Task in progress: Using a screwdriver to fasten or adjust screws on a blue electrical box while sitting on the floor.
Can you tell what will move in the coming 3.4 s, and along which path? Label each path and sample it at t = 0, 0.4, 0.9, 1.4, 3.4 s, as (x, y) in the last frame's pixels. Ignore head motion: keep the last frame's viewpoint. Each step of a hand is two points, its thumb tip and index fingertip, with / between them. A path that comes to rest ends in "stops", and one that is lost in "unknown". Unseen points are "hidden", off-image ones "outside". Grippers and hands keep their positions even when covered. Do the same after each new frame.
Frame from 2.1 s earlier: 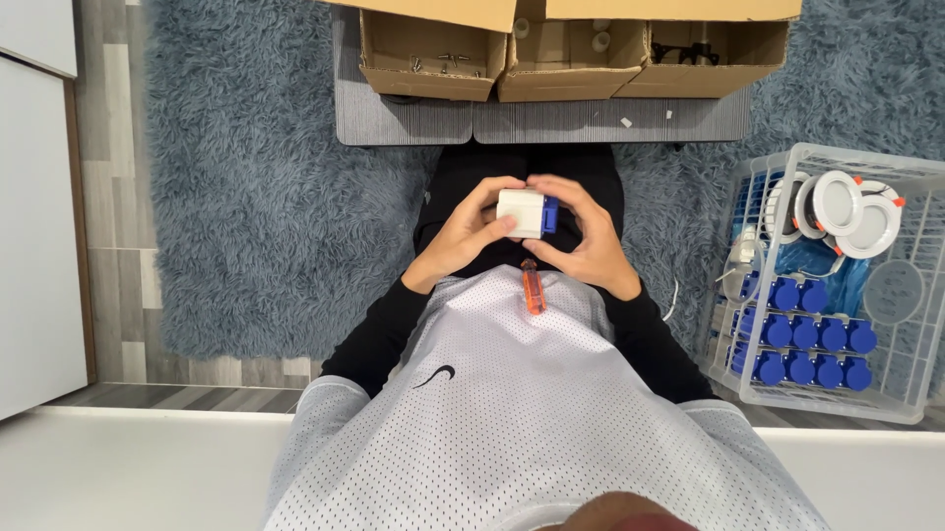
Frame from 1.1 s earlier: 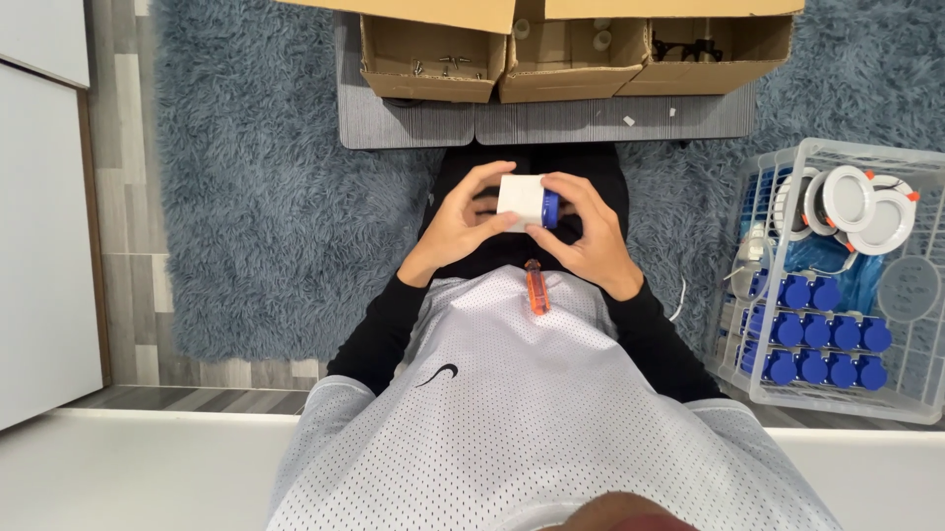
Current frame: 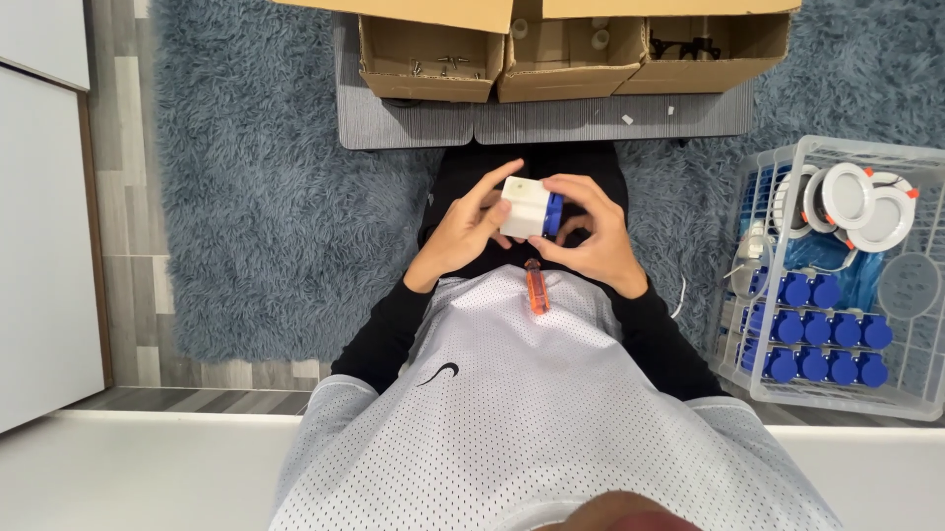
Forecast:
white socket box with blue lid: (530, 209) (532, 202) (543, 207) (546, 215) (889, 270)
left hand: (506, 202)/(519, 163) (524, 226)/(523, 173) (529, 238)/(525, 173) (536, 241)/(536, 189) (550, 246)/(559, 230)
right hand: (531, 239)/(547, 180) (542, 228)/(553, 164) (541, 234)/(555, 170) (544, 250)/(557, 170) (866, 269)/(893, 256)

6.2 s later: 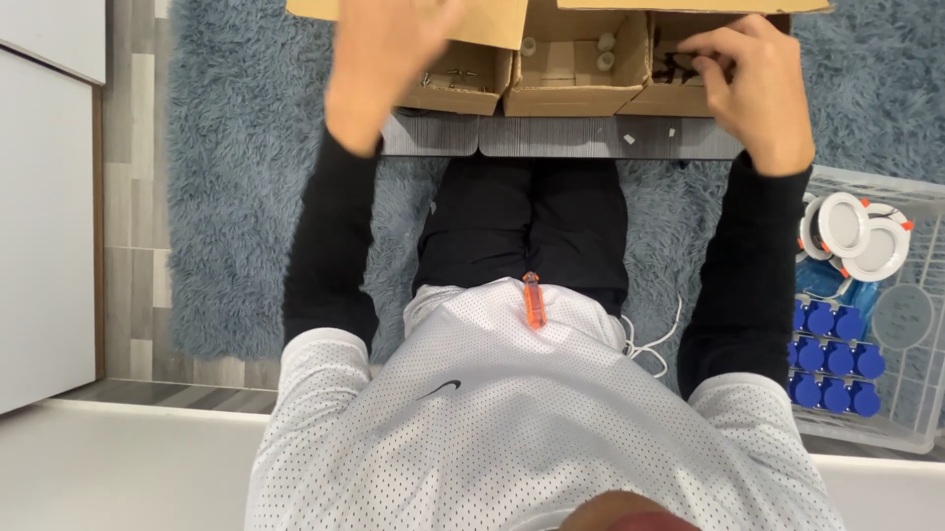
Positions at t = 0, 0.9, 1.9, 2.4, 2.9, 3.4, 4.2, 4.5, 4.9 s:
black rubber gasket: (679, 63) (611, 148) (574, 177) (557, 188) (545, 154) stops
right hand: (706, 62)/(691, 45) (628, 156)/(629, 151) (579, 196)/(590, 195) (572, 192)/(577, 194) (558, 171)/(558, 166) (555, 162)/(556, 158) (563, 170)/(557, 166) stops

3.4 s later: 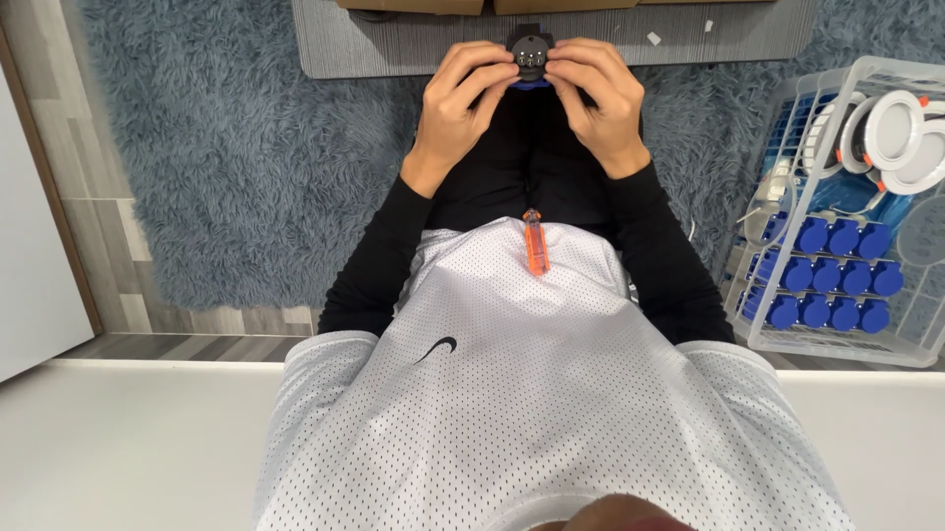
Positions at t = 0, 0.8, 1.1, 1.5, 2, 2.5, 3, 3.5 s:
left hand: (515, 80)/(518, 73) (507, 83)/(514, 82) (512, 91)/(511, 88) (528, 92)/(507, 56) (529, 91)/(510, 38) (528, 89)/(506, 26) (525, 90)/(502, 29) (530, 93)/(514, 34)
right hand: (547, 73)/(547, 68) (556, 83)/(549, 78) (554, 85)/(548, 82) (554, 87)/(549, 79) (551, 88)/(551, 82) (544, 85)/(543, 84) (548, 92)/(547, 88) (555, 53)/(552, 40)

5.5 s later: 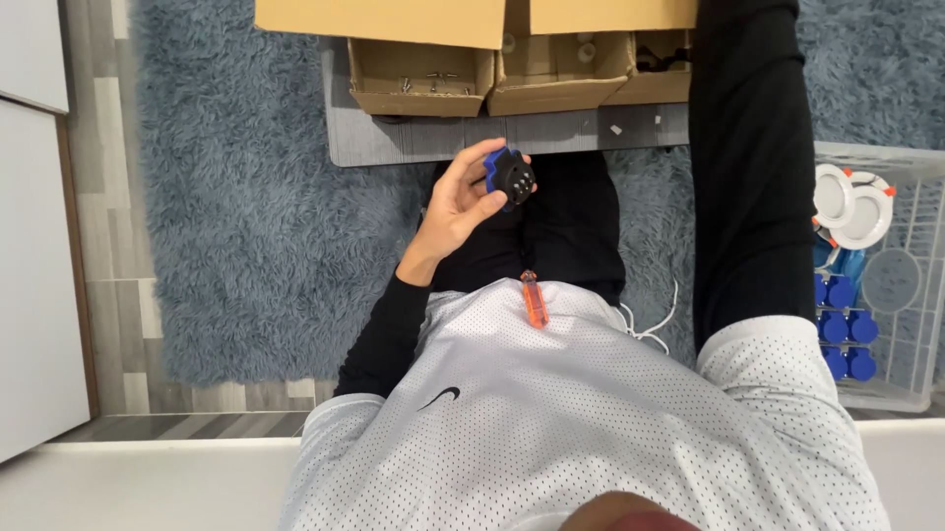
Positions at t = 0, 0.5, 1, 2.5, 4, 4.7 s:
blue lidded socket insert: (508, 174) (505, 175) (484, 182) (521, 227) (484, 218) (479, 211)
black rubber gasket: (508, 176) (505, 176) (487, 182) hidden hidden hidden
white plastic socket housing: hidden hidden (655, 87) (527, 228) (495, 195) (496, 197)
left hand: (505, 192)/(502, 136) (503, 195)/(498, 141) (490, 212)/(475, 151) (528, 253)/(530, 223) (499, 220)/(485, 168) (493, 205)/(489, 176)

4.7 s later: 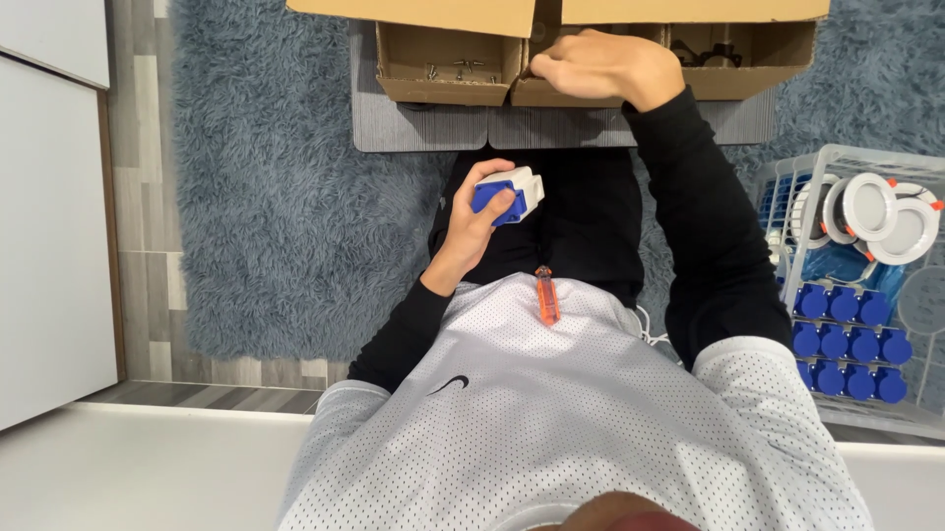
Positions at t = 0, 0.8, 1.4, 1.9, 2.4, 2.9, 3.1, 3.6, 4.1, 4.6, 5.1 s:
blue lidded socket insert: (498, 202) (501, 194) (497, 192) (497, 193) (492, 193) (491, 197) (495, 198) (504, 205) (517, 215) (548, 238) (531, 214)
white plastic socket housing: (515, 189) (517, 181) (515, 180) (515, 180) (511, 181) (509, 183) (512, 185) (516, 188) (524, 194) (547, 211) (543, 198)
small white cable plug: hidden hidden hidden hidden (567, 55) (543, 188) (544, 191) (542, 196) (549, 198) hidden hidden
left hand: (512, 196)/(510, 168) (515, 190)/(509, 162) (509, 187)/(506, 162) (508, 186)/(506, 163) (502, 185)/(501, 164) (506, 181)/(503, 163) (510, 184)/(506, 165) (524, 192)/(517, 168) (549, 215)/(530, 180) (573, 238)/(564, 200) (562, 229)/(558, 187)
right hand: (544, 62)/(550, 83) (548, 70)/(545, 73) (544, 72)/(551, 74) (539, 79)/(535, 78) (557, 67)/(559, 59) (547, 196)/(541, 182) (547, 200)/(540, 186) (548, 202)/(543, 192) (548, 204)/(550, 195) (573, 173)/(548, 213) (551, 191)/(546, 220)

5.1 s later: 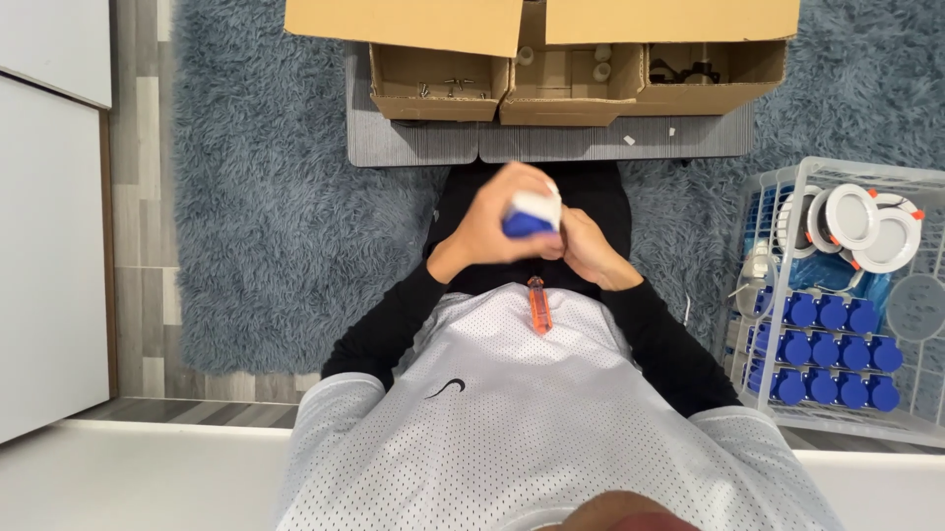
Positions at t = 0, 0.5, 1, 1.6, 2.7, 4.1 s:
blue lidded socket insert: (526, 224) (516, 149) (522, 139) stops
white plastic socket housing: (537, 208) (515, 159) (521, 151) stops
orange-handled screwdriver: (539, 305) (543, 308) (537, 294) (622, 183) (562, 74) (642, 82)
left hand: (557, 238)/(552, 197) (540, 177)/(513, 122) (546, 170)/(515, 114) (543, 170)/(516, 117) (493, 132)/(467, 98) (454, 93)/(447, 74)
right hand: (546, 202)/(542, 230) (549, 284)/(511, 284) (543, 292)/(525, 281) (637, 184)/(648, 161) (592, 75)/(628, 39) (702, 75)/(753, 52)

